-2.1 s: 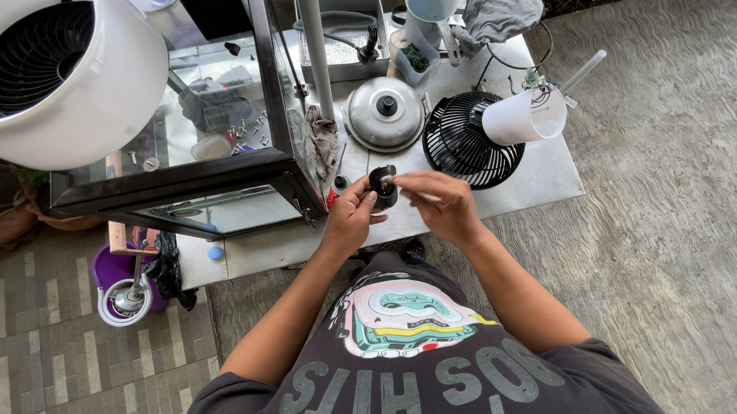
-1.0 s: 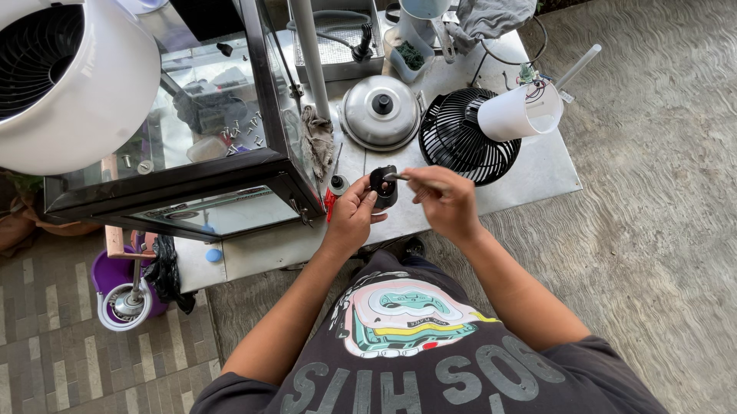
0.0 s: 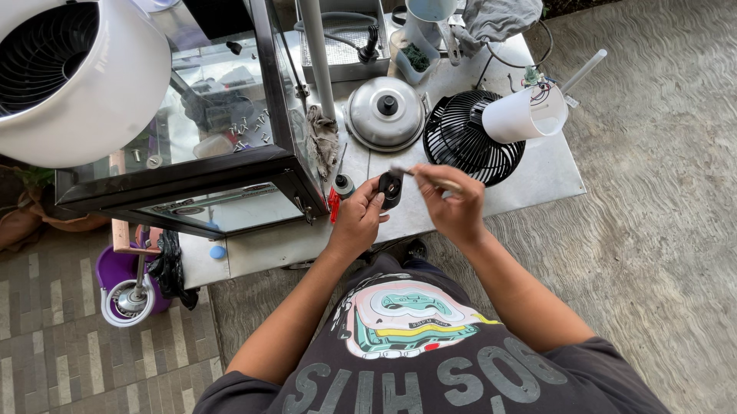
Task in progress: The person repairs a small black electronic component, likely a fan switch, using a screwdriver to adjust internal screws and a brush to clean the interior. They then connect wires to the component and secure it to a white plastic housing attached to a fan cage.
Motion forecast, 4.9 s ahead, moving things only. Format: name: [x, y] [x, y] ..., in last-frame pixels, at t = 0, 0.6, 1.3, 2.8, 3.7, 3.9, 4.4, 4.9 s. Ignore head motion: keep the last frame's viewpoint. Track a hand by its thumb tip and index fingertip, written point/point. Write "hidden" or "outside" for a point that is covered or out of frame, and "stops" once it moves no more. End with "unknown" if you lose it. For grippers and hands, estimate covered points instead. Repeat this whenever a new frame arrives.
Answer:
small black plastic switch cover: [390, 189] [389, 189] [389, 186] [380, 177] [380, 174] [382, 176] [397, 175] [400, 186]
small wooden-handled brush: [427, 179] [416, 190] [426, 181] [420, 200] [422, 191] [408, 206] [422, 206] [440, 187]
left hand: [382, 195]/[388, 178] [381, 193]/[387, 172] [379, 191]/[385, 173] [371, 184]/[378, 169] [371, 183]/[366, 175] [377, 182]/[366, 173] [393, 192]/[385, 168] [403, 204]/[397, 182]
right hand: [415, 174]/[414, 169] [406, 189]/[404, 183] [418, 179]/[415, 172] [414, 205]/[408, 198] [411, 191]/[407, 182] [398, 210]/[393, 204] [402, 204]/[398, 197] [427, 183]/[424, 176]

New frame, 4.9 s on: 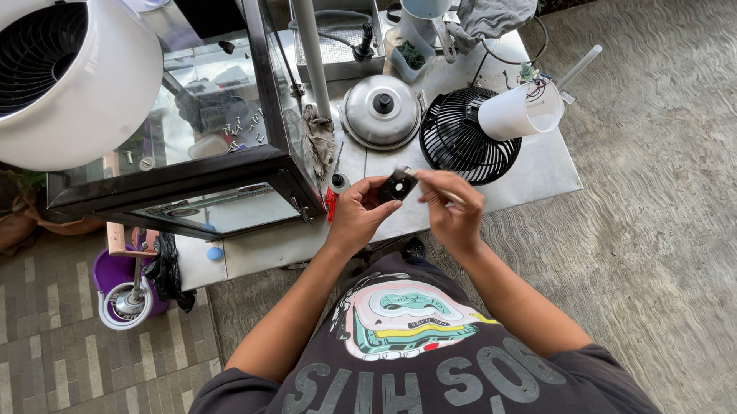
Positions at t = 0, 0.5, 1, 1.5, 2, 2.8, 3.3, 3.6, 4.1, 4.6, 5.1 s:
small black plastic switch cover: [396, 186] [391, 184] [382, 181] [383, 185] [370, 184] [368, 191] [450, 190] [506, 172] [542, 150] [547, 140] [550, 131]
small wooden-handled brush: [435, 187] [419, 195] [419, 206] [418, 192] [405, 204] [374, 194] stops
left hand: [399, 204]/[393, 182] [395, 203]/[387, 183] [389, 199]/[380, 179] [391, 205]/[385, 183] [378, 200]/[371, 177] [366, 198]/[366, 181] [442, 196]/[438, 184] [495, 179]/[494, 168] [531, 154]/[527, 145] [535, 145]/[534, 119] [547, 140]/[531, 115]
right hand: [422, 183]/[419, 176] [413, 195]/[412, 189] [409, 204]/[406, 197] [413, 194]/[408, 184] [407, 206]/[402, 197] [400, 195]/[397, 190] [463, 192]/[460, 172] [525, 174]/[518, 158] [567, 151]/[554, 135] [562, 156]/[568, 154] [563, 151]/[575, 150]

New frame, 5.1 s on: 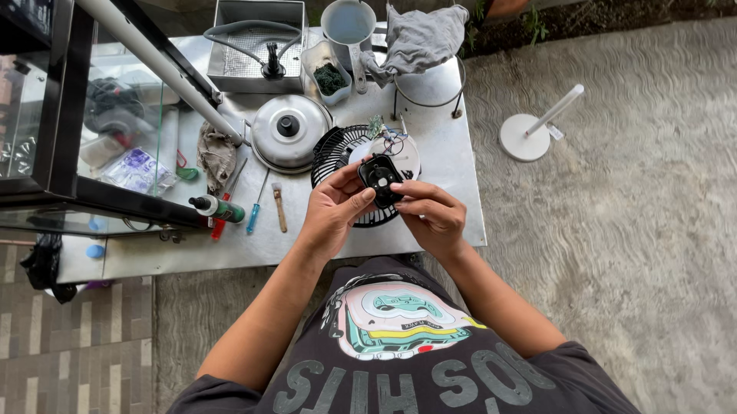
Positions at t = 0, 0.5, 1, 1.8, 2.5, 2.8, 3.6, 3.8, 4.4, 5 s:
small black plastic switch cover: [381, 181] [395, 150] [398, 150] [397, 142] [400, 137] stops
small green circuit board with wires: [375, 125] [375, 125] [401, 111] [421, 134] [416, 137] stops
left hand: [372, 190]/[371, 160] [396, 160]/[377, 131] [399, 158]/[382, 134] [394, 150]/[390, 131] [412, 154]/[388, 130] [428, 155]/[396, 130] [435, 155]/[398, 131] [435, 155]/[398, 131] [425, 154]/[396, 133] [413, 151]/[397, 133]
right hand: [396, 203]/[399, 206] [435, 140]/[434, 117] [402, 126]/[398, 90] [424, 149]/[417, 113] [420, 149]/[419, 119] [420, 149]/[416, 118] [415, 155]/[412, 123] [414, 155]/[411, 122] [418, 154]/[409, 123] [415, 160]/[406, 125]

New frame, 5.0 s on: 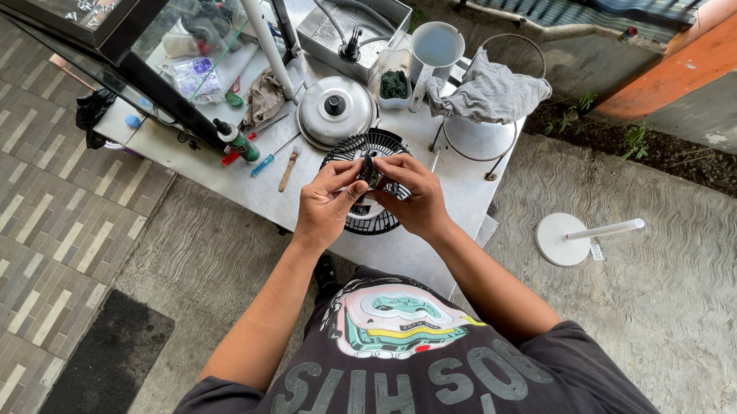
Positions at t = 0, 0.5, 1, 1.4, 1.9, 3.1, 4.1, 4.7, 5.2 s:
small black plastic switch cover: [367, 170] [368, 168] [366, 167] [365, 165] [358, 165] [360, 163] [406, 193] [441, 225] [441, 228]
left hand: [365, 186]/[367, 163] [367, 183]/[365, 158] [360, 183]/[363, 163] [358, 176]/[360, 154] [363, 178]/[365, 159] [355, 175]/[359, 156] [396, 178]/[401, 167] [425, 189]/[430, 183] [337, 183]/[338, 176]
right hand: [369, 195]/[371, 160] [369, 195]/[372, 159] [368, 187]/[369, 158] [376, 181]/[374, 159] [370, 180]/[371, 155] [373, 185]/[379, 156] [422, 209]/[421, 189] [448, 228]/[456, 225] [440, 179]/[445, 186]

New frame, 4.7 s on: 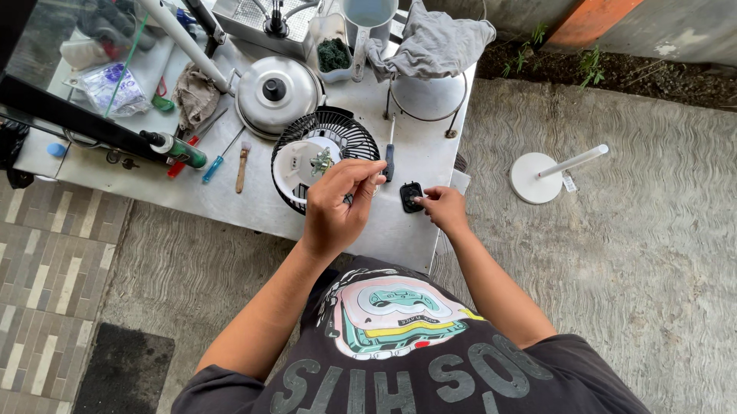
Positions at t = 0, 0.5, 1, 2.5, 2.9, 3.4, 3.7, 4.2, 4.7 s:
left hand: [377, 172]/[380, 165] [281, 182]/[281, 174] [121, 218]/[120, 213] outside outside outside outside outside outside
right hand: [418, 200]/[427, 195] [394, 156]/[401, 162] [197, 174]/[194, 166] [38, 73]/[29, 58] [22, 67]/[19, 52] [9, 56]/[4, 41] [2, 50]/[4, 41] outside outside

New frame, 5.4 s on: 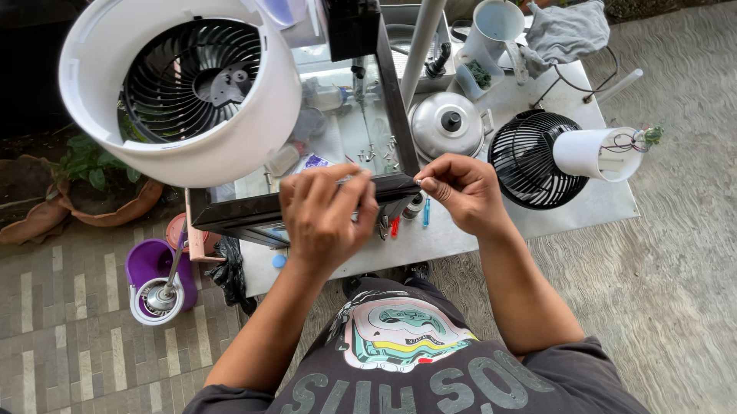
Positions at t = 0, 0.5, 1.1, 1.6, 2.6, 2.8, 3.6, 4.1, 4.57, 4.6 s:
dark blue-handled screwdriver: hidden hidden hidden hidden [568, 132] [568, 132] [610, 126] [696, 193] [685, 215] [685, 216]
tiny metal screw: [417, 181] [457, 201] [562, 247] [647, 241] [675, 101] [666, 107] [685, 156] [679, 198] [670, 219] [670, 219]
left hand: [364, 184]/[363, 175] [394, 203]/[402, 183] [579, 254]/[588, 239] [664, 249]/[675, 239] [672, 100]/[669, 101] [667, 108]/[662, 111] [679, 158]/[686, 157] [676, 205]/[677, 198] [665, 227]/[670, 220] [665, 228]/[671, 221]
right hand: [425, 185]/[422, 180] [466, 201]/[458, 200] [560, 240]/[549, 245] [641, 243]/[630, 247] [612, 126]/[606, 124] [563, 133]/[559, 128] [614, 128]/[608, 132] [719, 203]/[690, 193] [712, 225]/[684, 214] [711, 225]/[684, 214]

